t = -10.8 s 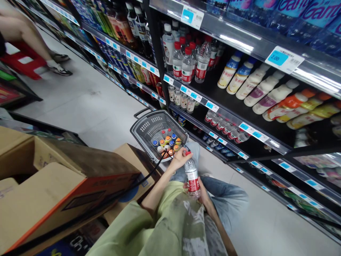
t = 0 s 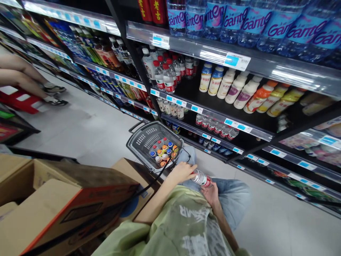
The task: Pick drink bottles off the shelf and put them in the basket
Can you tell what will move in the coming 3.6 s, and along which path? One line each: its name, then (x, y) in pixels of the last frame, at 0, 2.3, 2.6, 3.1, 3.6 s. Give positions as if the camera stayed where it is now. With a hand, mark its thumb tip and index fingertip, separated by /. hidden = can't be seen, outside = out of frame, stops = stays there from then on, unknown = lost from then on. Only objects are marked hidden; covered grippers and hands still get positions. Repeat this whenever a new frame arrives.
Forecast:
red-capped water bottle: (201, 178) (207, 180) (201, 162) (173, 140) (151, 142)
left hand: (197, 175)/(194, 171) (205, 179)/(210, 177) (205, 160)/(210, 158) (174, 136)/(177, 136) (150, 140)/(152, 137)

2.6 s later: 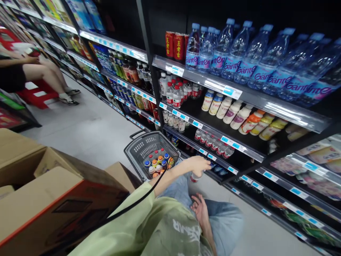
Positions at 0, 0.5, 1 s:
red-capped water bottle: (196, 174) (173, 149) (151, 149)
left hand: (200, 173)/(205, 172) (174, 146)/(177, 146) (151, 147)/(153, 145)

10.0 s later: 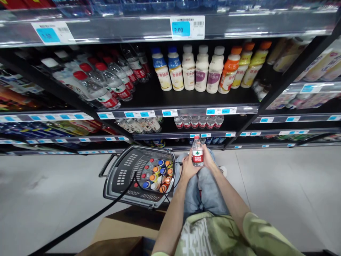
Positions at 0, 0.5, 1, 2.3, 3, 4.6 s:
red-capped water bottle: (197, 152) (198, 152) (199, 152) (200, 154) (201, 155) (196, 171)
left hand: (201, 165)/(192, 148) (201, 167)/(195, 149) (201, 166)/(195, 150) (201, 164)/(196, 152) (203, 165)/(197, 154) (199, 162)/(192, 159)

